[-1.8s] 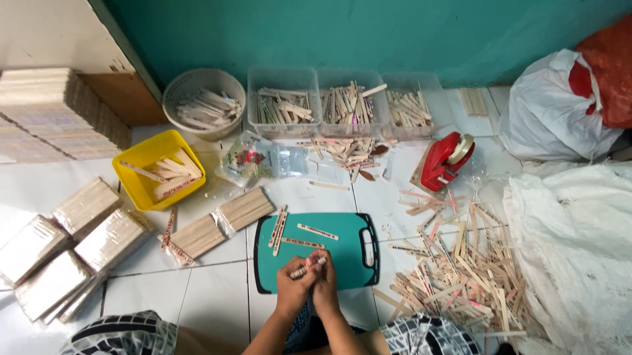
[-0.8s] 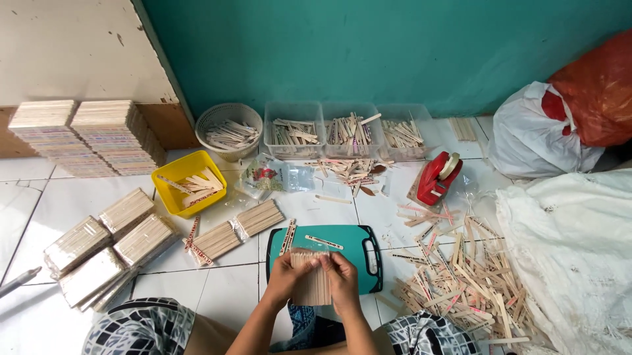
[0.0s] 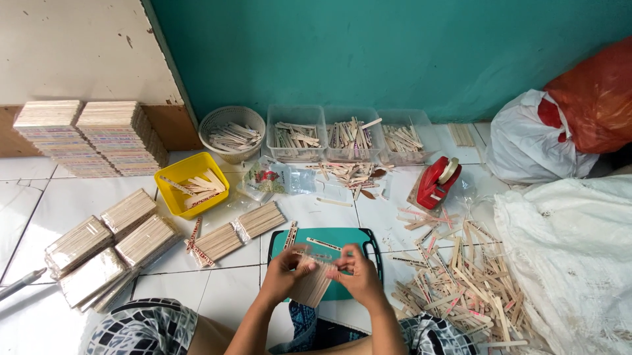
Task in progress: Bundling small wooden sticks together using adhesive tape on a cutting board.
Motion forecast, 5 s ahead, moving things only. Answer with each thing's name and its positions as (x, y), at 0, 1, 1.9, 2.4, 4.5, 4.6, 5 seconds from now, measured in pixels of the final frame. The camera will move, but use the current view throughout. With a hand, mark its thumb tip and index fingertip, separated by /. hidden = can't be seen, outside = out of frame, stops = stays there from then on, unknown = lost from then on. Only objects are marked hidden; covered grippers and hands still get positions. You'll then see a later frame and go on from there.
plastic-wrapped pack of wooden sticks: (312, 279) (318, 268) (319, 266) (318, 267) hidden (325, 266) (317, 265)
left hand: (314, 267)/(310, 247) (309, 267)/(308, 264) (307, 265)/(312, 269) (320, 273)/(313, 260) unknown
right hand: (327, 276)/(340, 256) (328, 263)/(327, 260) (332, 264)/(327, 258) (324, 268)/(322, 258) (428, 211)/(427, 208) (404, 224)/(401, 218) (321, 270)/(332, 249)

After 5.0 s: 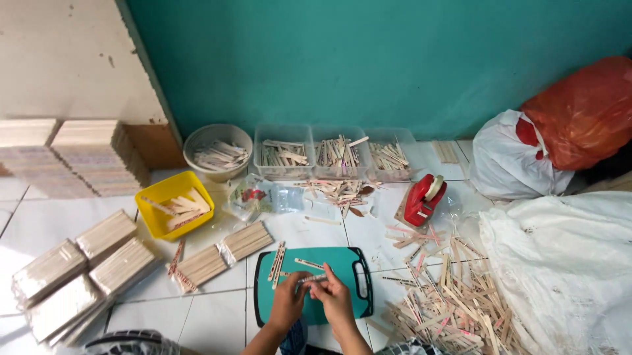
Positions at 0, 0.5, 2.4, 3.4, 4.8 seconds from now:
plastic-wrapped pack of wooden sticks: (311, 282) (312, 281) (192, 238) (51, 256) (51, 256)
plastic-wrapped pack of wooden sticks: (200, 267) (200, 267) (200, 267) (200, 267) (311, 260)
left hand: (310, 285)/(311, 277) (307, 286)/(310, 275) (188, 204)/(215, 213) (177, 196)/(175, 187) (294, 269)/(268, 271)

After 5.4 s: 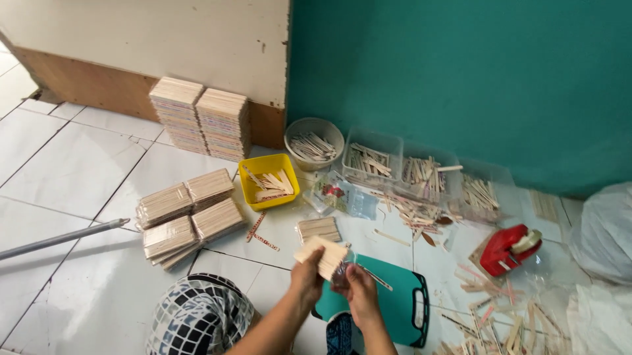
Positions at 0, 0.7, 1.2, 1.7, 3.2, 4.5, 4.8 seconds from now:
plastic-wrapped pack of wooden sticks: (324, 257) (218, 193) (210, 203) (217, 209) (259, 203) (328, 248) (329, 248)
pair of red-printed wooden sticks: (260, 234) (246, 228) (272, 248) (558, 192) hidden hidden hidden
left hand: (317, 251)/(317, 252) (203, 182)/(211, 186) (204, 193)/(210, 195) (219, 196)/(229, 199) (252, 194)/(256, 195) (324, 252)/(329, 252) (324, 252)/(329, 251)
right hand: (350, 266)/(338, 266) (260, 235)/(247, 220) (285, 249)/(281, 248) (536, 207)/(547, 194) (360, 288)/(359, 280) (365, 295)/(363, 288) (368, 296)/(366, 289)

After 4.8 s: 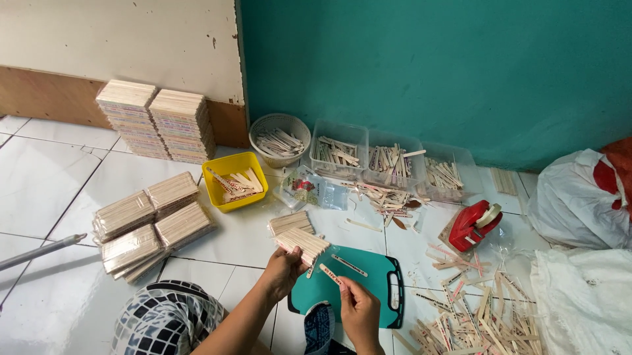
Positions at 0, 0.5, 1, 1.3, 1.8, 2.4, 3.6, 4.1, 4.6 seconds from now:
plastic-wrapped pack of wooden sticks: (302, 245) (302, 246) (300, 245) (302, 245) (315, 257) (322, 259) (294, 248) stops
wooden stick with black print: (350, 265) (350, 265) (350, 265) (350, 265) (350, 265) (350, 265) (328, 270) (326, 264) (325, 264)
left hand: (296, 249)/(302, 248) (299, 251)/(304, 248) (295, 248)/(300, 247) (297, 248)/(302, 247) (311, 262)/(316, 256) (314, 268)/(318, 256) (303, 251)/(296, 245) stops
right hand: (341, 288)/(339, 281) (336, 287)/(332, 280) (347, 285)/(342, 277) (341, 285)/(335, 278) (334, 284)/(339, 257) (330, 287)/(346, 255) (334, 292)/(335, 288) (339, 285)/(338, 274) (336, 286)/(339, 276)

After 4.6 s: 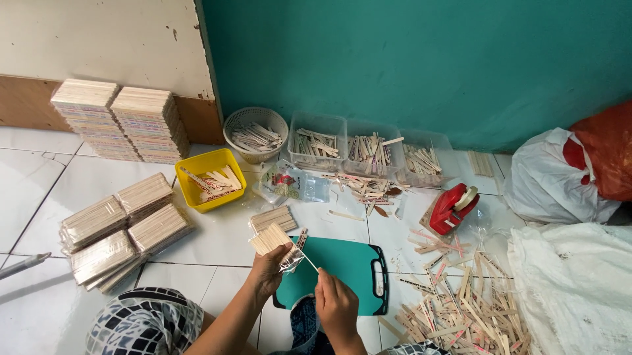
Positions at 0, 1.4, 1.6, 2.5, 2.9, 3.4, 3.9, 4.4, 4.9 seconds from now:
plastic-wrapped pack of wooden sticks: (275, 245) (295, 249) (279, 245) (270, 235) stops
wooden stick with black print: (416, 284) (416, 284) (416, 284) (414, 280) (415, 268) (416, 254) (418, 241) (326, 258) (326, 258)
pale wooden stick: hidden hidden hidden hidden hidden hidden (426, 251) (353, 260) (325, 263)
left hand: (287, 248)/(277, 242) (303, 261)/(299, 251) (287, 251)/(280, 240) (276, 234)/(267, 230) (275, 245)/(272, 238) stops
right hand: (320, 280)/(322, 269) (310, 268)/(317, 256) (311, 268)/(314, 252) (416, 295)/(412, 280) (421, 279)/(420, 277) unknown

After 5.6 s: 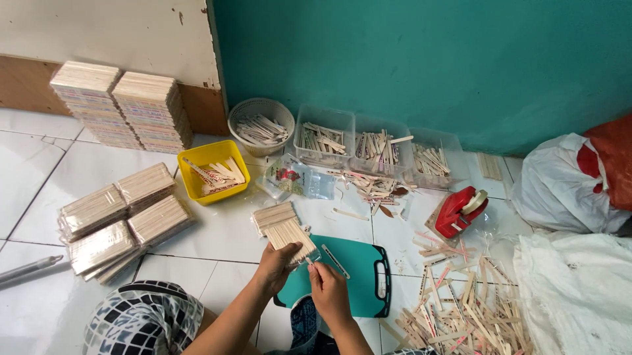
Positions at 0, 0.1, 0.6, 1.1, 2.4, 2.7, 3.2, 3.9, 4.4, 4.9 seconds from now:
pale wooden stick: (310, 262) (311, 263) (309, 263) (308, 265) (298, 268) (297, 272) (298, 271) (297, 272) (302, 277) hidden
left hand: (295, 247)/(291, 237) (297, 248)/(292, 237) (299, 249)/(294, 238) (301, 250)/(295, 239) (296, 248)/(290, 243) (298, 254)/(294, 248) (296, 252)/(293, 246) (298, 253)/(294, 248) (309, 265)/(300, 257) (307, 260)/(302, 256)
right hand: (310, 269)/(309, 271) (310, 269)/(310, 275) (307, 270)/(306, 276) (306, 271)/(305, 275) (301, 277)/(302, 276) (301, 281)/(301, 288) (303, 280)/(303, 287) (302, 281)/(301, 284) (308, 285)/(309, 292) (306, 281)/(306, 281)

